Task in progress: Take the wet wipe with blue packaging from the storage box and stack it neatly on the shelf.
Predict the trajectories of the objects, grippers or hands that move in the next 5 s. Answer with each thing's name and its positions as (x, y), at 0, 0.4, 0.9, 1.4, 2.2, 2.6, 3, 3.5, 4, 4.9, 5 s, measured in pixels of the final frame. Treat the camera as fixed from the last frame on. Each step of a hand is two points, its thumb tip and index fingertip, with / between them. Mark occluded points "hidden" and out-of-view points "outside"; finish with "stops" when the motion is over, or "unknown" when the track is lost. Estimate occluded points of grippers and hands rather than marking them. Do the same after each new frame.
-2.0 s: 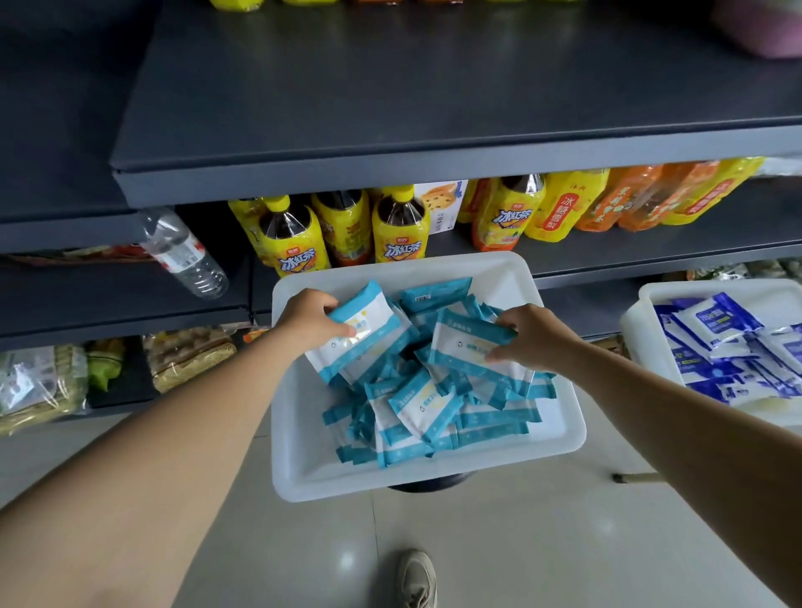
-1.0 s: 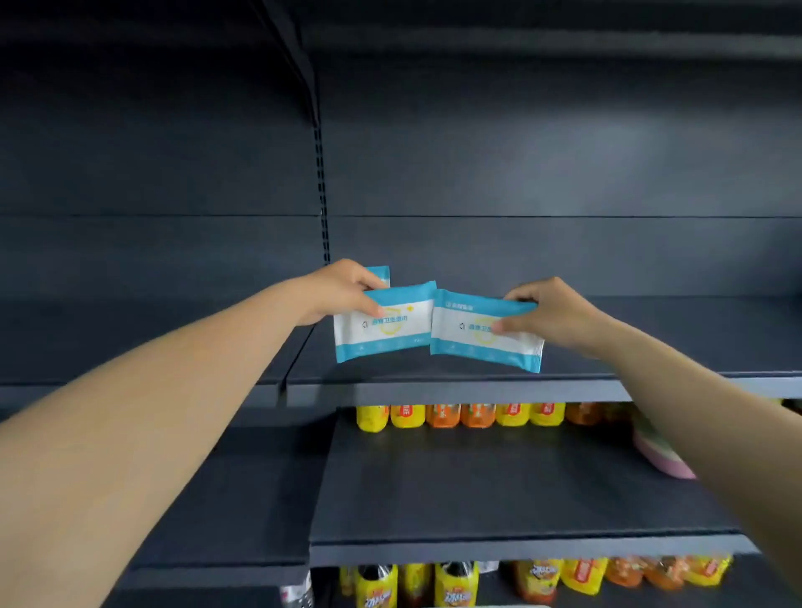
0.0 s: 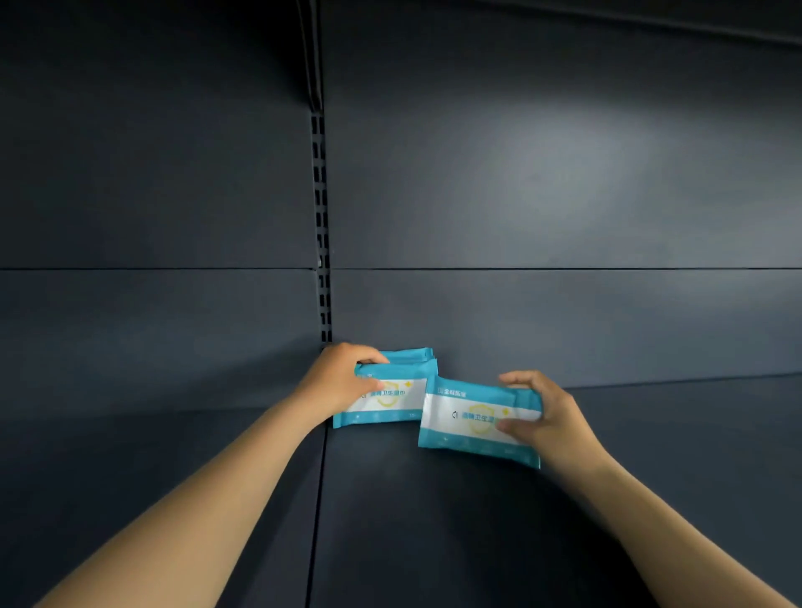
blue wet wipe pack: (385, 394) (370, 387) hidden hidden hidden hidden hidden hidden hidden hidden hidden
blue wet wipe pack: (480, 422) (425, 406) (395, 402) (391, 392) (360, 368) stops
left hand: (382, 383)/(388, 361) (379, 374)/(371, 351) (380, 416)/(368, 358) (378, 404)/(361, 351) unknown
right hand: (497, 425)/(497, 387) (448, 406)/(435, 370) (403, 409)/(413, 358) (438, 409)/(446, 353) outside outside outside outside outside outside outside

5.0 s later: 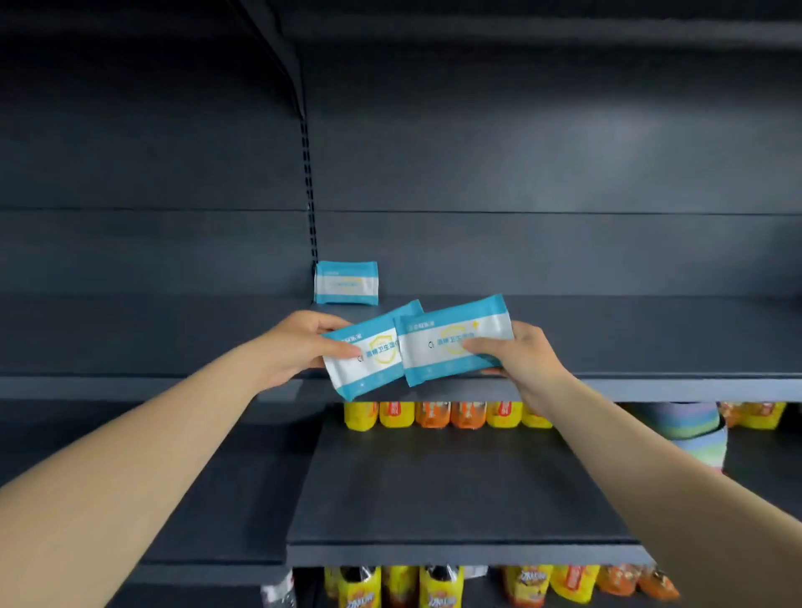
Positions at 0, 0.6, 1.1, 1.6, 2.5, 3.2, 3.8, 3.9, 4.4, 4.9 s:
blue wet wipe pack: (373, 350) (331, 280) (327, 277) hidden hidden hidden hidden hidden hidden hidden
blue wet wipe pack: (454, 340) (390, 291) (377, 290) (343, 289) stops
left hand: (360, 357)/(366, 337) (330, 286)/(329, 274) (331, 282)/(328, 268) (336, 293)/(330, 268) (340, 292)/(334, 265) (396, 514)/(395, 477) outside outside outside outside
right hand: (462, 344)/(468, 331) (397, 299)/(404, 293) (385, 298)/(393, 288) (348, 294)/(369, 269) (371, 293)/(386, 261) (492, 548)/(490, 509) outside outside outside outside

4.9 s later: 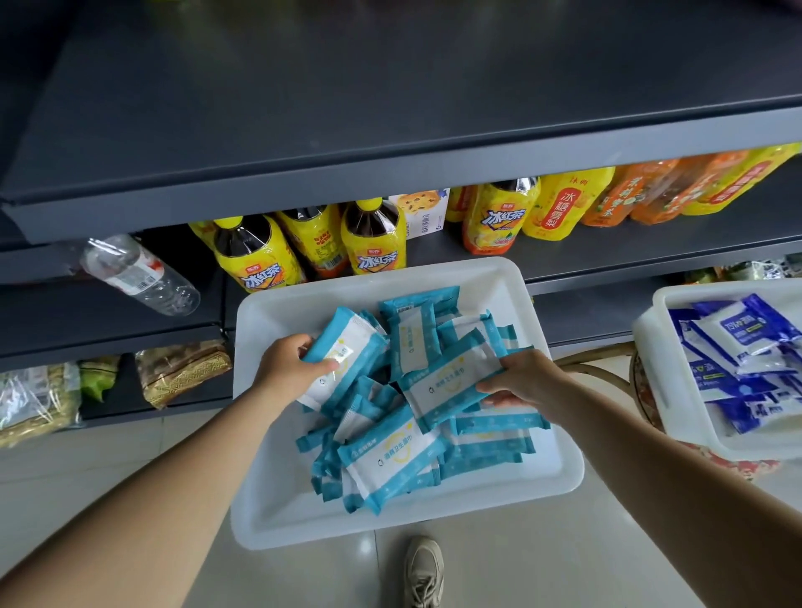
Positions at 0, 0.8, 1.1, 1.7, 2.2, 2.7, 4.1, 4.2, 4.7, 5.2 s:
blue wet wipe pack: (338, 359) (139, 280) hidden hidden outside outside hidden hidden hidden hidden
blue wet wipe pack: (454, 380) (231, 235) hidden hidden hidden hidden hidden hidden hidden hidden
left hand: (338, 362)/(324, 359) outside unknown
right hand: (474, 387)/(480, 378) (410, 265)/(427, 221) unknown

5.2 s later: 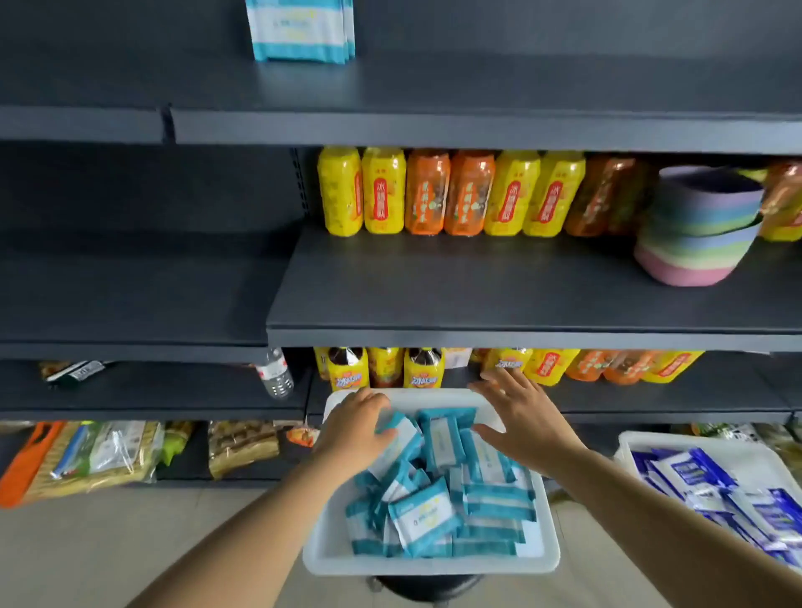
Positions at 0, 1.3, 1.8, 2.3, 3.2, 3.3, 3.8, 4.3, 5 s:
blue wet wipe pack: (424, 515) (421, 498) (376, 468) (77, 370) outside outside outside hidden hidden
blue wet wipe pack: (489, 456) (485, 457) (491, 454) (433, 331) outside (394, 10) (369, 32) (279, 14) (294, 22)
left hand: (398, 424)/(392, 401) (411, 511)/(403, 494) (365, 479)/(364, 468) (166, 356)/(166, 329) outside (245, 3)/outside (273, 15)/outside (277, 21)/outside (286, 31)/outside
right hand: (468, 427)/(468, 384) (480, 462)/(495, 456) (485, 469)/(483, 445) (412, 302)/(437, 284) outside (416, 20)/(425, 5) (384, 40)/(393, 18) (295, 11)/outside (298, 29)/outside

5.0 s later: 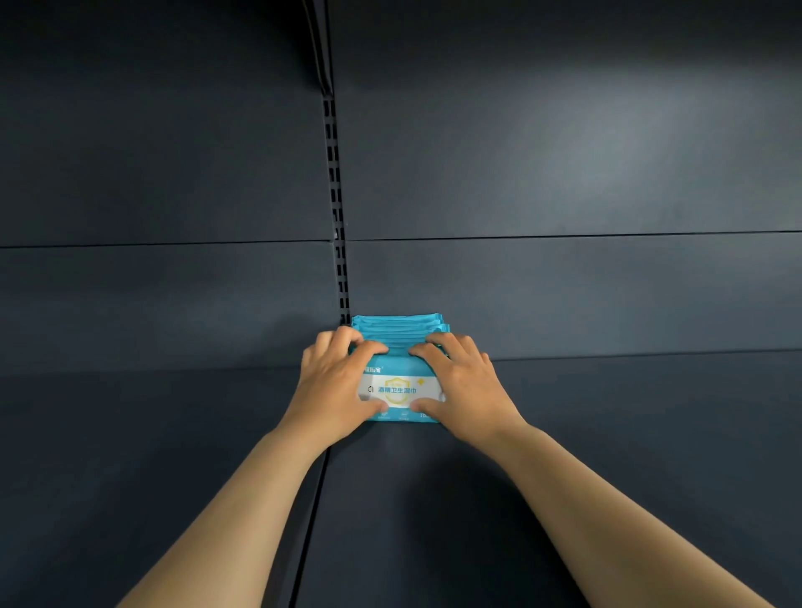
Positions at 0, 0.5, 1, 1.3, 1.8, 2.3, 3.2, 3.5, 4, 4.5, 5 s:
blue wet wipe pack: (401, 389) (389, 374) (389, 374) (389, 374) (389, 374) (389, 374) (389, 374) (389, 374) (389, 374) (389, 374) hidden
blue wet wipe pack: outside outside outside outside outside outside outside hidden outside (407, 420) (394, 398)
blue wet wipe pack: outside outside outside outside outside outside outside hidden outside (585, 452) (523, 444)
left hand: (391, 397)/(387, 337) (431, 447)/(407, 376) outside outside outside outside outside unknown
right hand: (406, 396)/(408, 338) (513, 456)/(526, 377) outside outside outside outside outside unknown

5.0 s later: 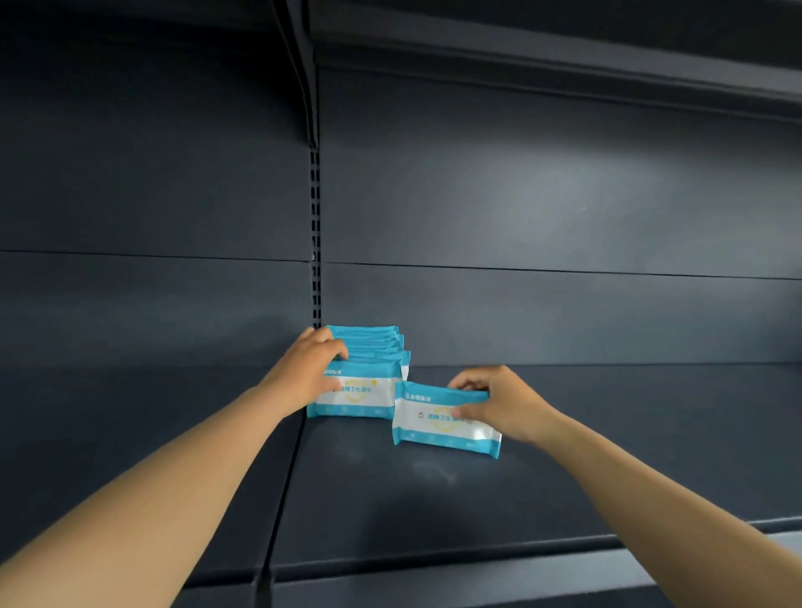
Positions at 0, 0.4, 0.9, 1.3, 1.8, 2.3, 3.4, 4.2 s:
blue wet wipe pack: (447, 420) (354, 397) (354, 391) (365, 402) stops
left hand: (346, 381)/(350, 352) (347, 407)/(355, 347) (346, 398)/(354, 348) (374, 411)/(367, 353) outside/(548, 555) outside outside outside
right hand: (452, 414)/(446, 402) (367, 390)/(365, 370) (359, 396)/(371, 351) (435, 407)/(451, 354) outside/(687, 566) outside outside outside

